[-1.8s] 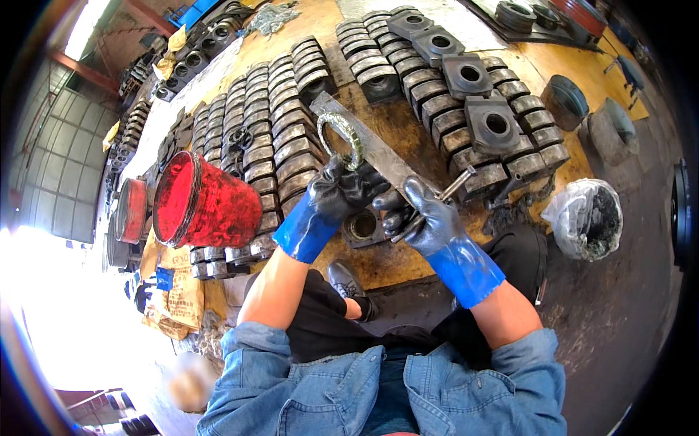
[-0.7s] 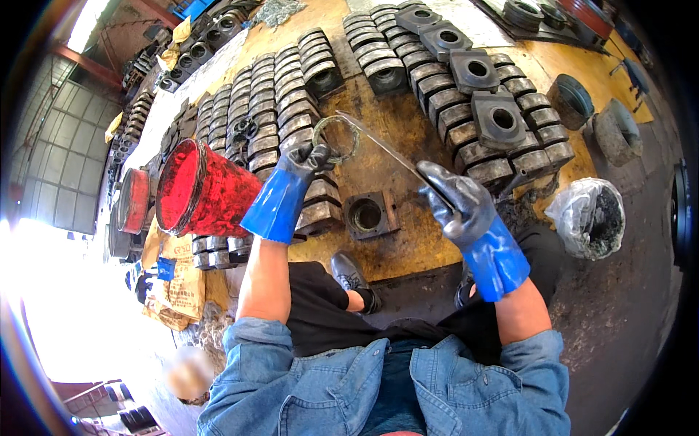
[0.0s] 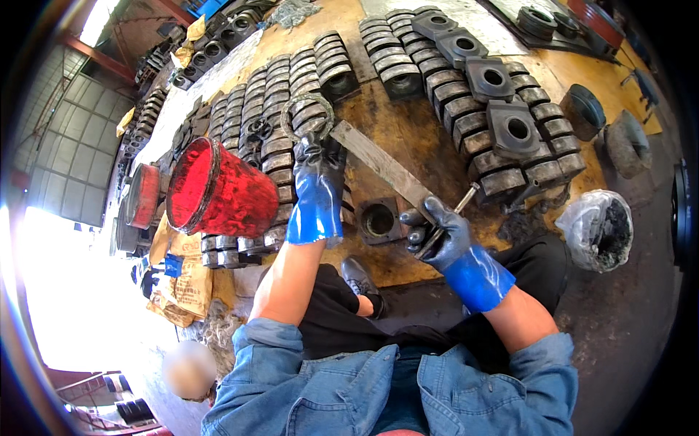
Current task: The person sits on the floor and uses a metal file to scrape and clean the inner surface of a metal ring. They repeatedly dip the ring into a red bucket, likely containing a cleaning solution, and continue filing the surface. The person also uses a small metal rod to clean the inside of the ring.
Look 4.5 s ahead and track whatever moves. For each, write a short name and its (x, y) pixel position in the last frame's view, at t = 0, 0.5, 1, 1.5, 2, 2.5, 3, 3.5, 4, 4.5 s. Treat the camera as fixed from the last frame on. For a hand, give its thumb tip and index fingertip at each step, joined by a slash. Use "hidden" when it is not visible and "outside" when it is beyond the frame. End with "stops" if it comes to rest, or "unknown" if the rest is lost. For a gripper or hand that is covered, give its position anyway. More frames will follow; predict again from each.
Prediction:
metal ring: (307, 118) (309, 108) (329, 113) (343, 125) (346, 139) (341, 139) (367, 156) (339, 133) (343, 137) (336, 130)
flat metal file: (386, 167) (376, 163) (393, 147) (407, 155) (400, 164) (389, 169) (404, 158) (417, 152) (400, 183) (402, 179)
small metal rod with a head: (450, 218) (438, 215) (451, 209) (468, 205) (466, 203) (464, 208) (470, 196) (484, 195) (451, 212) (478, 193)
left hand: (317, 147)/(324, 134) (324, 140)/(322, 131) (329, 136)/(333, 130) (336, 135)/(339, 135) (341, 157)/(338, 158) (337, 156)/(339, 153) (360, 166)/(354, 165) (330, 140)/(337, 134) (332, 150)/(338, 143) (324, 151)/(330, 145)
right hand: (431, 198)/(418, 198) (423, 193)/(398, 201) (438, 185)/(432, 184) (449, 185)/(433, 182) (438, 188)/(426, 186) (427, 201)/(419, 192) (440, 183)/(427, 183) (450, 185)/(444, 175) (429, 211)/(425, 196) (445, 191)/(434, 192)

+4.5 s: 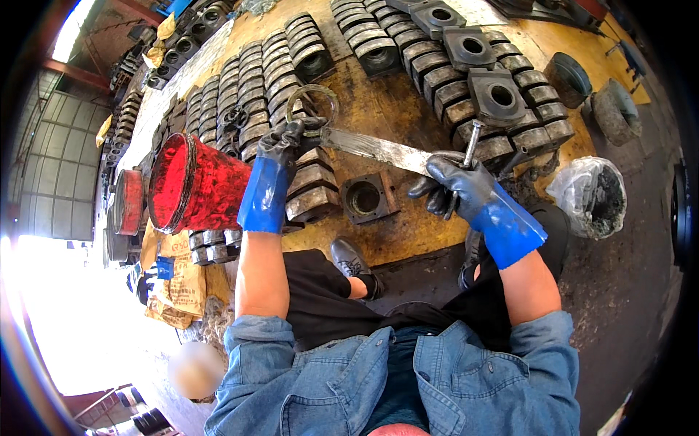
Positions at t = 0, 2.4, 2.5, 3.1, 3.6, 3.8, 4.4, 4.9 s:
metal ring: (312, 108) (335, 157) (335, 158) (339, 171) (346, 180) (351, 174) (328, 132) (360, 137)
flat metal file: (384, 152) (391, 146) (391, 147) (390, 158) (391, 167) (394, 141) (408, 148) (399, 152)
small metal rod with a head: (466, 161) (483, 160) (483, 160) (484, 165) (485, 166) (487, 166) (487, 169) (475, 170)
left hand: (301, 131)/(307, 123) (315, 158)/(315, 158) (317, 161)/(316, 160) (321, 173)/(316, 176) (323, 175)/(320, 178) (325, 169)/(324, 175) (302, 141)/(322, 146) (335, 158)/(337, 162)
right hand: (431, 161)/(419, 163) (446, 156)/(435, 158) (447, 158)/(436, 160) (448, 162)/(437, 169) (447, 170)/(438, 174) (456, 152)/(442, 155) (460, 153)/(442, 163) (448, 156)/(429, 167)

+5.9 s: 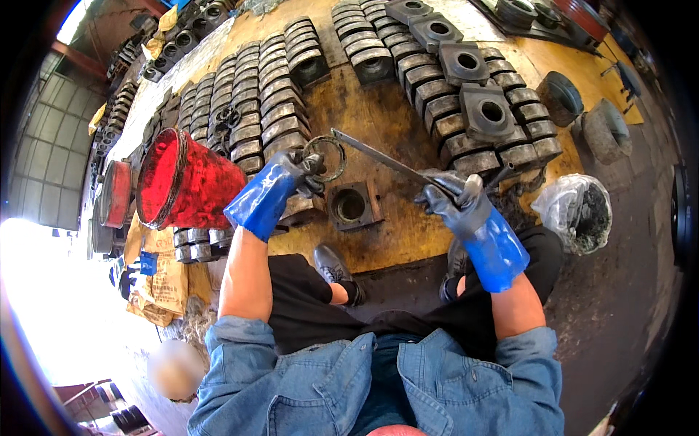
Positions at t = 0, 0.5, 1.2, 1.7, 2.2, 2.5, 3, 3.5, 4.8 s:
metal ring: (323, 159) (328, 174) (330, 175) (325, 158) (319, 131) (310, 122) (311, 111) (320, 122) (310, 120)
flat metal file: (387, 160) (373, 183) (374, 180) (385, 165) (385, 157) (368, 154) (380, 145) (394, 150) (377, 166)
small metal rod with a head: (467, 193) (438, 236) (441, 230) (451, 200) (450, 186) (435, 191) (451, 180) (471, 177) (457, 182)
left hand: (319, 160)/(320, 165) (317, 175)/(305, 175) (319, 175)/(310, 178) (316, 159)/(315, 160) (318, 142)/(320, 140) (310, 137)/(313, 129) (311, 127)/(314, 116) (311, 128)/(321, 116) (329, 152)/(331, 130)
right hand: (435, 180)/(427, 176) (428, 211)/(415, 189) (429, 207)/(414, 184) (425, 191)/(420, 175) (410, 186)/(405, 177) (392, 188)/(385, 187) (413, 175)/(403, 177) (437, 171)/(425, 177) (433, 173)/(414, 182)

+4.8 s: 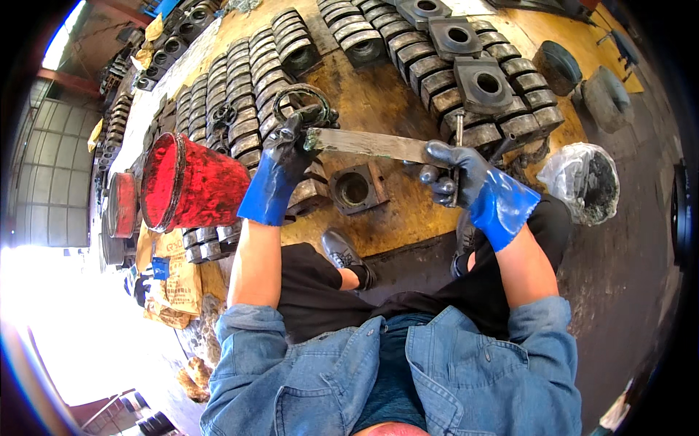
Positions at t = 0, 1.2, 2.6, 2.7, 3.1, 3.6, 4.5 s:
flat metal file: (374, 145) (386, 135) (390, 139) (384, 143) (404, 97) (623, 141) (568, 210)
small metal rod with a head: (458, 155) (462, 151) (465, 148) (461, 149) (492, 141) (644, 195) (546, 222)
right hand: (431, 147)/(413, 158) (438, 139)/(421, 150) (441, 136)/(424, 144) (435, 138)/(421, 145) (469, 121)/(450, 125) (635, 170)/(624, 159) (549, 235)/(556, 230)

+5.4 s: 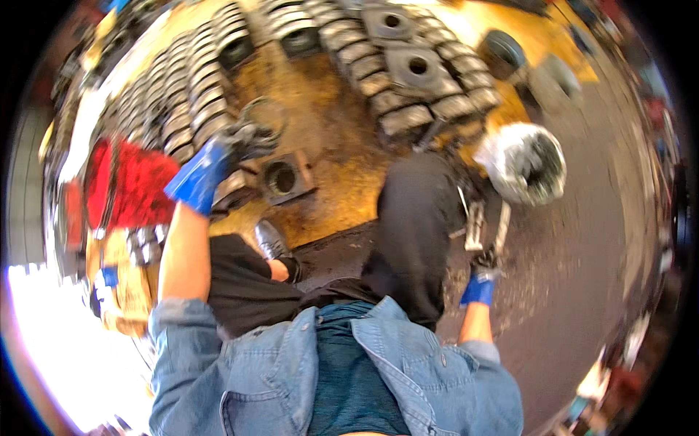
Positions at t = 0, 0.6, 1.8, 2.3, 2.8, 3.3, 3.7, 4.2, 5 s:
metal ring: (263, 120) (223, 102) (239, 126) (213, 101) (232, 89) (220, 104) (219, 115) (199, 125) (241, 126)
flat metal file: (502, 227) (303, 18) (257, 105) (270, 115) (271, 109) (257, 117) (256, 128) (256, 125) (274, 116)
small metal rod with a head: (446, 157) (383, 89) (343, 132) (347, 135) (342, 126) (325, 128) (305, 131) (296, 164) (323, 122)
left hand: (250, 131)/(263, 130) (221, 106)/(253, 98) (224, 136)/(237, 128) (223, 128)/(226, 115) (230, 130)/(227, 118) (215, 80)/(212, 75) (211, 93)/(210, 93) (180, 127)/(176, 130) (233, 131)/(235, 131)
right hand: (496, 256)/(491, 248) (358, 52)/(345, 51) (317, 117)/(294, 126) (318, 118)/(301, 131) (308, 119)/(296, 122) (292, 124)/(282, 127) (281, 138)/(272, 138) (303, 147)/(292, 131) (294, 131)/(291, 130)

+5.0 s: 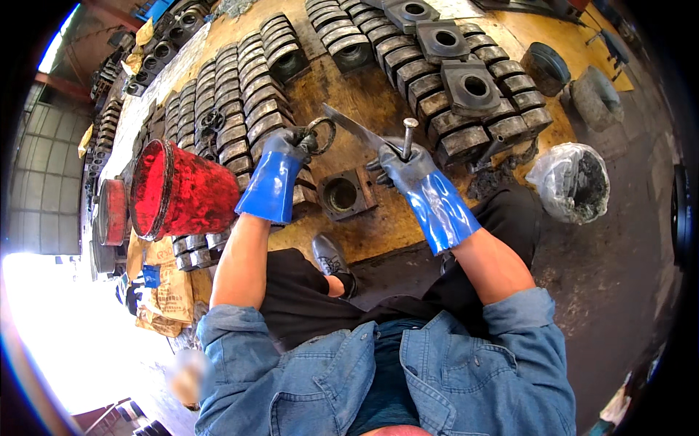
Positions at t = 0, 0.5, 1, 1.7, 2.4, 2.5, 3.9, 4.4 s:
metal ring: (318, 136) (315, 135) (304, 142) (297, 131) (287, 111) (286, 111) (296, 114) (289, 106)
flat metal file: (358, 130) (348, 118) (339, 147) (350, 135) (346, 134) (344, 134) (354, 138) (347, 138)
small metal rod with a head: (407, 141) (421, 146) (393, 194) (410, 157) (416, 151) (415, 150) (435, 146) (429, 152)
left hand: (309, 140)/(311, 141) (306, 139)/(307, 138) (294, 145)/(295, 150) (286, 131)/(290, 133) (280, 113)/(292, 111) (279, 113)/(291, 111) (270, 118)/(285, 113) (284, 123)/(288, 114)
right hand: (379, 147)/(373, 146) (384, 147)/(380, 135) (395, 176)/(372, 152) (388, 162)/(377, 145) (375, 157)/(366, 160) (373, 156)/(364, 160) (407, 139)/(390, 150) (402, 137)/(386, 153)

